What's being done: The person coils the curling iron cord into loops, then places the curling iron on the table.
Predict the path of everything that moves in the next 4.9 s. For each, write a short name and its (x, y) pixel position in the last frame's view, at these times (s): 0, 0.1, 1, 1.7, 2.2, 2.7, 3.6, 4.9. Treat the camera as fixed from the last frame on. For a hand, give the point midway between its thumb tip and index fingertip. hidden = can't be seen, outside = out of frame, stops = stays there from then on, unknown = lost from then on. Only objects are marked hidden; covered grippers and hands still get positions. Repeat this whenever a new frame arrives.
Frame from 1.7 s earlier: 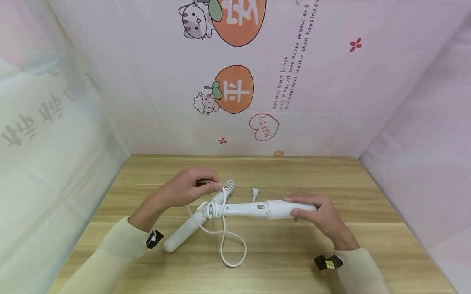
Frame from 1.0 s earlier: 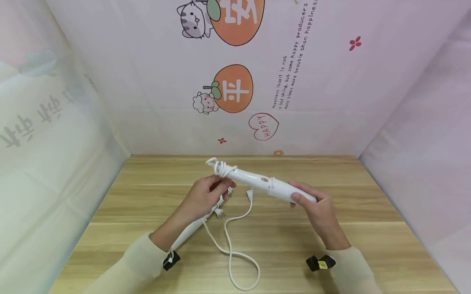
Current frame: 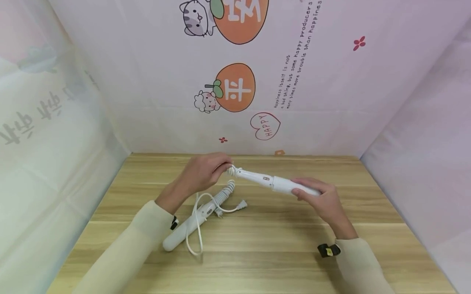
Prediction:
white curling iron with cord: (269, 181) (270, 185) (270, 175) (270, 163) (268, 169) (268, 177) (270, 158) (270, 165)
left hand: (237, 166) (239, 168) (239, 171) (241, 175) (238, 165) (243, 163) (246, 162) (243, 169)
right hand: (298, 186) (299, 188) (300, 178) (299, 168) (295, 172) (296, 178) (299, 163) (297, 171)

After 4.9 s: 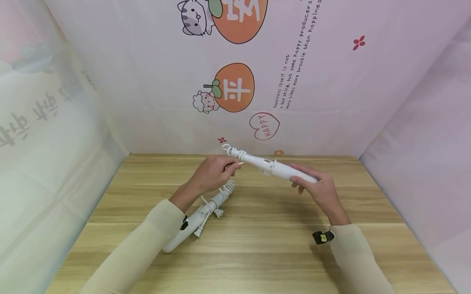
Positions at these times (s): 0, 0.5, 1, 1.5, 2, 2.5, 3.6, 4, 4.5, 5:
white curling iron with cord: (269, 166) (273, 161) (272, 179) (272, 180) (271, 166) (268, 164) (268, 190) (270, 195) (270, 164) (265, 164)
left hand: (243, 170) (245, 159) (246, 159) (246, 168) (249, 170) (243, 180) (240, 177) (244, 186) (243, 164) (242, 172)
right hand: (297, 171) (299, 169) (302, 182) (302, 182) (301, 172) (298, 170) (299, 189) (305, 191) (303, 170) (296, 169)

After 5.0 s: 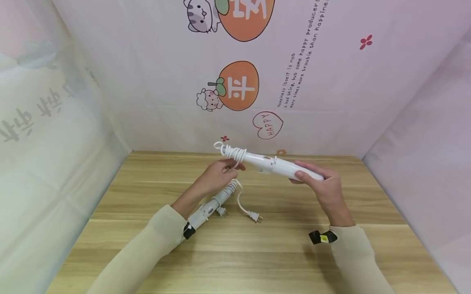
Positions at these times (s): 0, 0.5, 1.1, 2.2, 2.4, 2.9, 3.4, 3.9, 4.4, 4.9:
white curling iron with cord: (269, 163) (272, 159) (272, 163) (272, 165) (269, 172) (269, 189) (273, 167) (273, 159) (275, 165) (272, 189)
left hand: (246, 171) (248, 171) (247, 179) (244, 161) (245, 164) (245, 168) (249, 168) stops
right hand: (301, 169) (303, 166) (302, 170) (297, 172) (295, 177) (301, 188) (306, 171) (304, 166) (305, 171) (303, 187)

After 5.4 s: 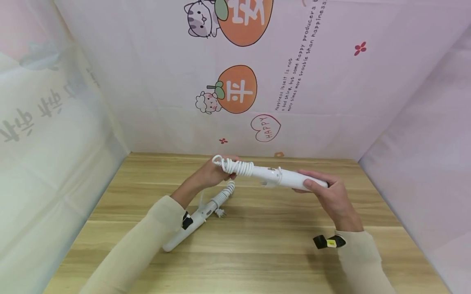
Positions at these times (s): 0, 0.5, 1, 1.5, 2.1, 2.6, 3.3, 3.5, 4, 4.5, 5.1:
white curling iron with cord: (272, 175) (270, 167) (272, 161) (268, 174) (261, 194) (264, 179) (266, 168) (264, 167) (263, 180) (260, 199) (261, 185)
left hand: (246, 172) (253, 173) (247, 178) (238, 171) (239, 176) (240, 180) (246, 187) (247, 188) (241, 178) (242, 179) (241, 185)
right hand: (307, 178) (303, 173) (304, 170) (298, 179) (295, 190) (298, 180) (299, 174) (297, 173) (293, 181) (293, 194) (296, 184)

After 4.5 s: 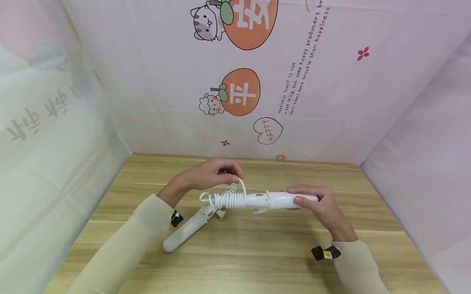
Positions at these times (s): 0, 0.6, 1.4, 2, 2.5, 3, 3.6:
white curling iron with cord: (262, 200) (263, 187) (261, 185) (264, 191) (271, 195) (274, 199) (274, 200)
left hand: (244, 180) (244, 187) (247, 187) (251, 185) (264, 188) (268, 192) (266, 194)
right hand: (295, 196) (298, 186) (287, 192) (285, 206) (292, 209) stops

